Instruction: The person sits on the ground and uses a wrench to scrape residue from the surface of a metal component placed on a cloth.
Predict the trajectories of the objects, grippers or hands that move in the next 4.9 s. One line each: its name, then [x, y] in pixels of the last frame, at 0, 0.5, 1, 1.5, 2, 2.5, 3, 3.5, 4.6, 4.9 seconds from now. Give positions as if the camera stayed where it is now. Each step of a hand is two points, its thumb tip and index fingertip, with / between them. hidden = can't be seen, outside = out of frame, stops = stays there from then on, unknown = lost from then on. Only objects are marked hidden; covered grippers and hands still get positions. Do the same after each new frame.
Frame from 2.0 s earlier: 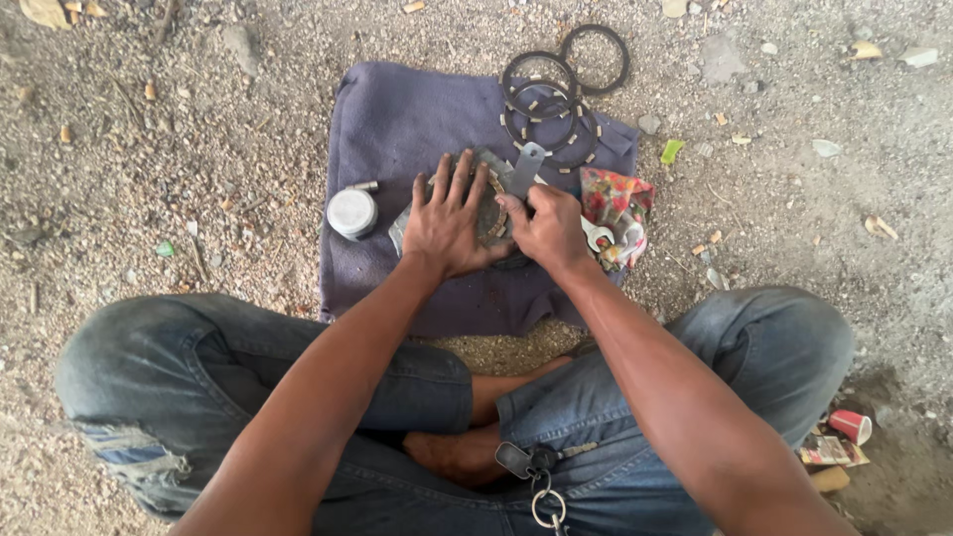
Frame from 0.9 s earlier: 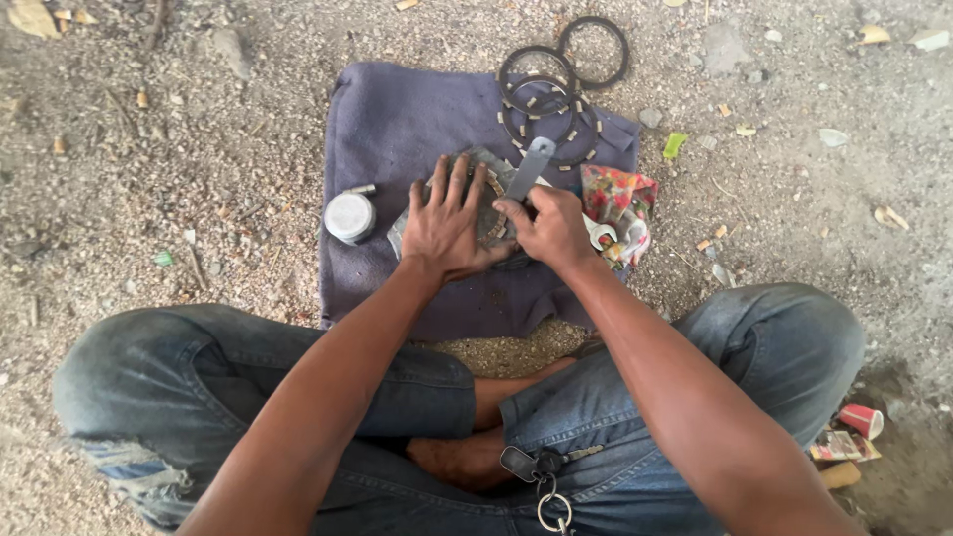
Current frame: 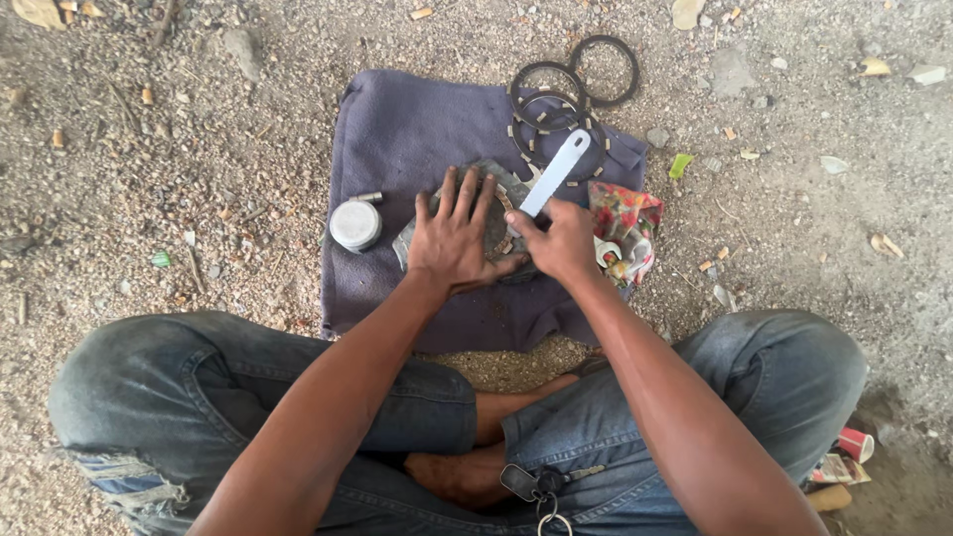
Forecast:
flat steel scraper blade: [552, 174] [540, 195] [584, 173] [544, 190] [533, 202] [547, 194] [534, 208] [520, 217] [528, 223] [531, 217]
left hand: [521, 261]/[487, 176] [516, 261]/[489, 177] [517, 271]/[491, 170] [482, 290]/[458, 186] [480, 288]/[481, 188] [483, 276]/[478, 181] [481, 272]/[471, 178] stops
right hand: [509, 216]/[520, 207] [501, 226]/[522, 225] [529, 203]/[537, 200] [507, 233]/[512, 219] [502, 245]/[508, 235] [513, 227]/[521, 222] [508, 238]/[513, 230] [501, 247]/[524, 250] [502, 253]/[526, 257] [506, 247]/[521, 247]

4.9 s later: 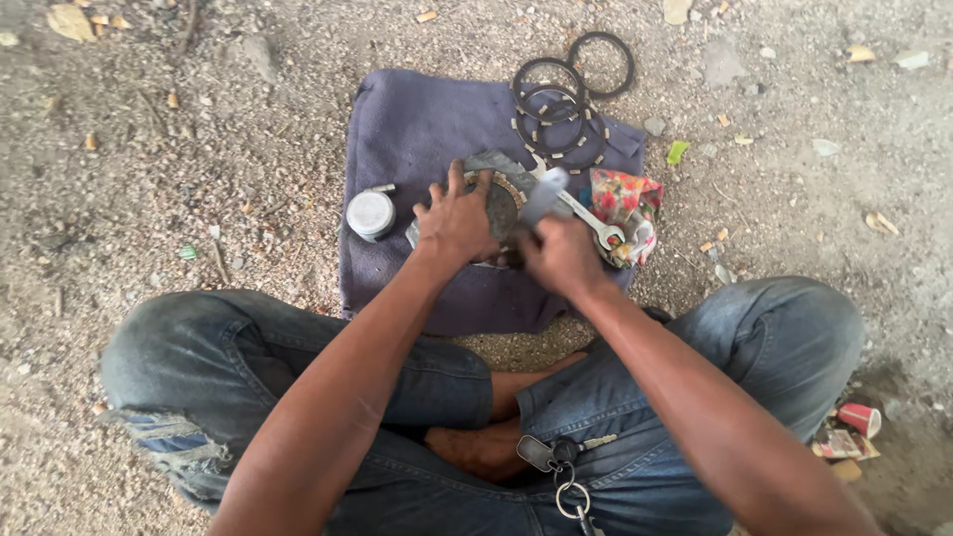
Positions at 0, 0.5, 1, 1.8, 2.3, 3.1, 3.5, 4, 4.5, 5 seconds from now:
flat steel scraper blade: [541, 201] [554, 193] [565, 180] [583, 194] [587, 209] stops
silver open-ended wrench: [576, 205] [576, 205] [576, 205] [576, 205] [590, 192] [550, 204] [557, 188] [553, 178] [547, 199] [557, 165]
clutch plate ring with brown residue: [488, 211] [485, 210] [493, 209] [492, 214] [499, 213] [512, 215] stops
left hand: [498, 255]/[485, 168] [503, 259]/[482, 167] [508, 265]/[475, 171] [531, 259]/[463, 176] [515, 257]/[459, 168] [490, 216]/[455, 197] [514, 244]/[481, 176] [516, 252]/[485, 178] stops
right hand: [517, 235]/[532, 235] [520, 224]/[532, 225] [524, 215]/[532, 212] [607, 231]/[585, 210] [601, 216]/[606, 205] [561, 227]/[567, 213] [568, 216]/[567, 210] [566, 205]/[568, 204] [554, 218]/[560, 214] [566, 197]/[573, 206]

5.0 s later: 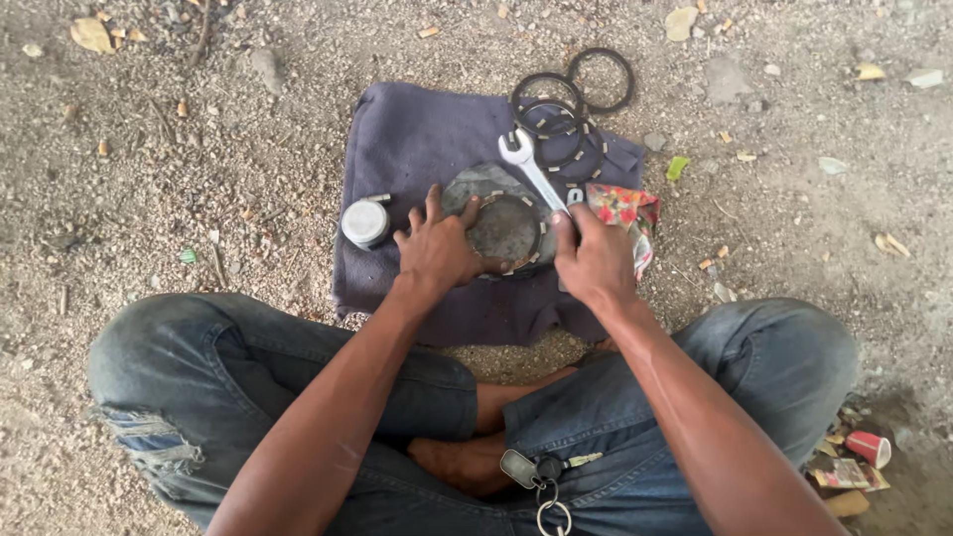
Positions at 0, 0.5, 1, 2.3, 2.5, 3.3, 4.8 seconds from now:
silver open-ended wrench: [545, 188] [542, 213] [538, 230] [546, 222] [581, 185] [549, 218] [593, 178]
right hand: [557, 219]/[565, 227] [555, 230]/[561, 235] [544, 242]/[554, 248] [553, 245]/[563, 251] [574, 221]/[572, 234] [554, 236]/[560, 242] [586, 216]/[593, 214]

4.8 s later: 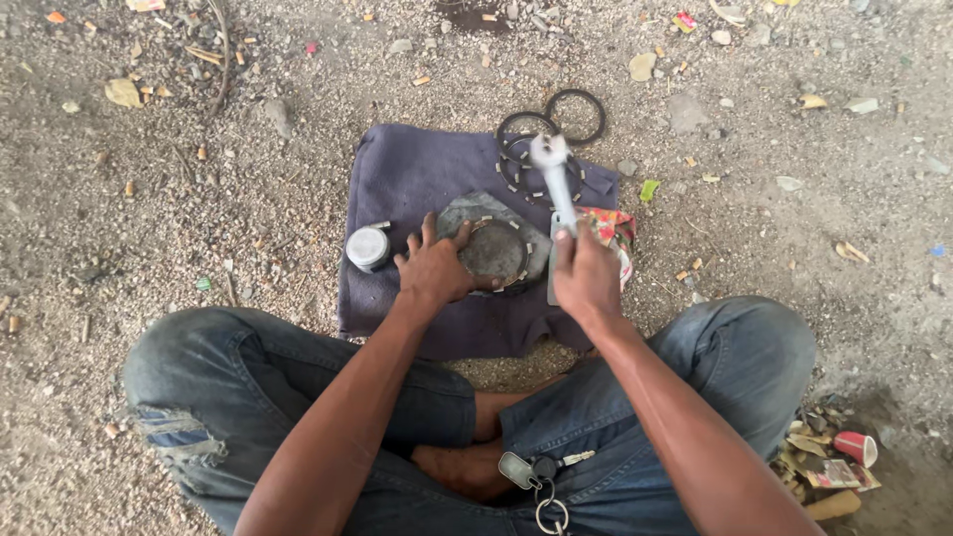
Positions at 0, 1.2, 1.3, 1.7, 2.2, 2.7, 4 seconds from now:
silver open-ended wrench: [561, 198] [526, 249] [526, 229] [540, 211] [536, 199] [523, 234] [531, 217]
right hand: [562, 236]/[570, 234] [531, 263]/[542, 268] [537, 253]/[541, 258] [545, 235]/[546, 250] [549, 222]/[561, 233] [536, 252]/[552, 261] [541, 237]/[545, 248]

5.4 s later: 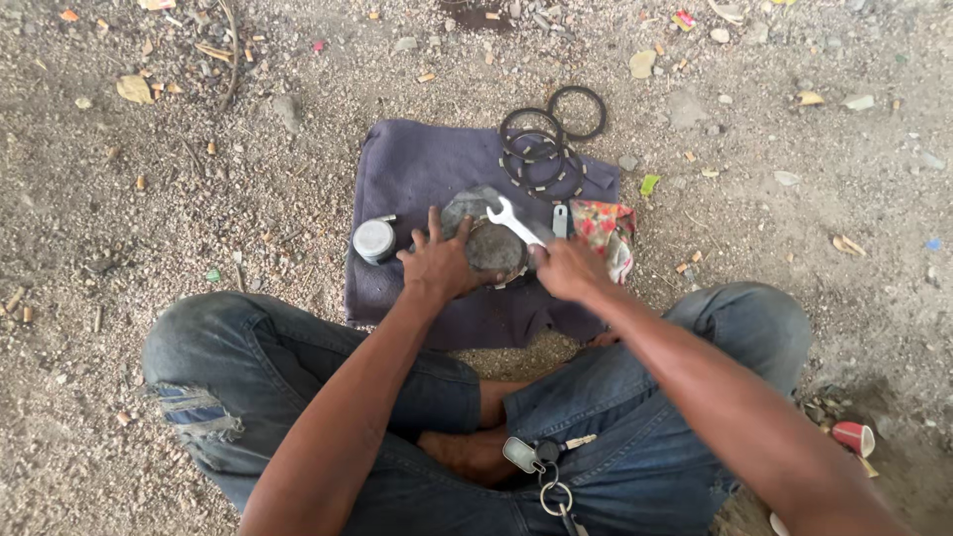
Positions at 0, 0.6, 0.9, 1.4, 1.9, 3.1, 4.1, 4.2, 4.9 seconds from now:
silver open-ended wrench: [529, 237] [535, 202] [534, 228] [532, 223] [518, 241] [520, 238] [513, 231] [530, 200] [526, 216]
right hand: [531, 245]/[531, 221] [553, 217]/[550, 226] [547, 247]/[554, 243] [537, 246]/[549, 243] [529, 249]/[538, 264] [523, 243]/[531, 258] [521, 244]/[530, 255] [536, 227]/[541, 248] [530, 240]/[536, 254]

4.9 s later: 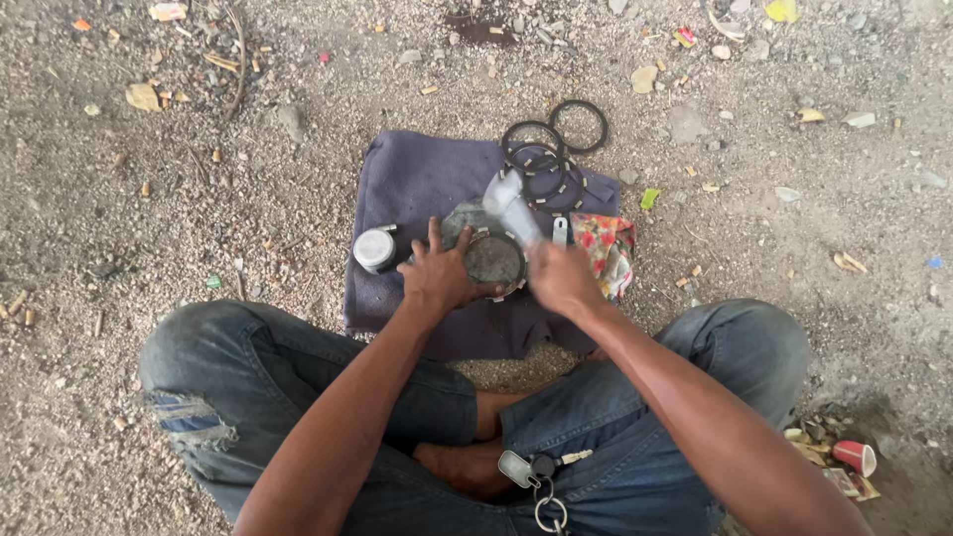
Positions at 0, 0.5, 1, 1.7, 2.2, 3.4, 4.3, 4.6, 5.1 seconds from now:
silver open-ended wrench: [526, 226] [535, 211] [519, 250] [528, 207] [516, 246] [514, 255] [519, 252] [516, 252] [524, 237]
right hand: [530, 250]/[535, 265] [538, 231]/[547, 256] [523, 256]/[538, 273] [537, 230]/[543, 258] [520, 252]/[537, 269] [519, 263]/[533, 281] [519, 258]/[532, 271] [523, 268]/[535, 281] [527, 253]/[541, 263]

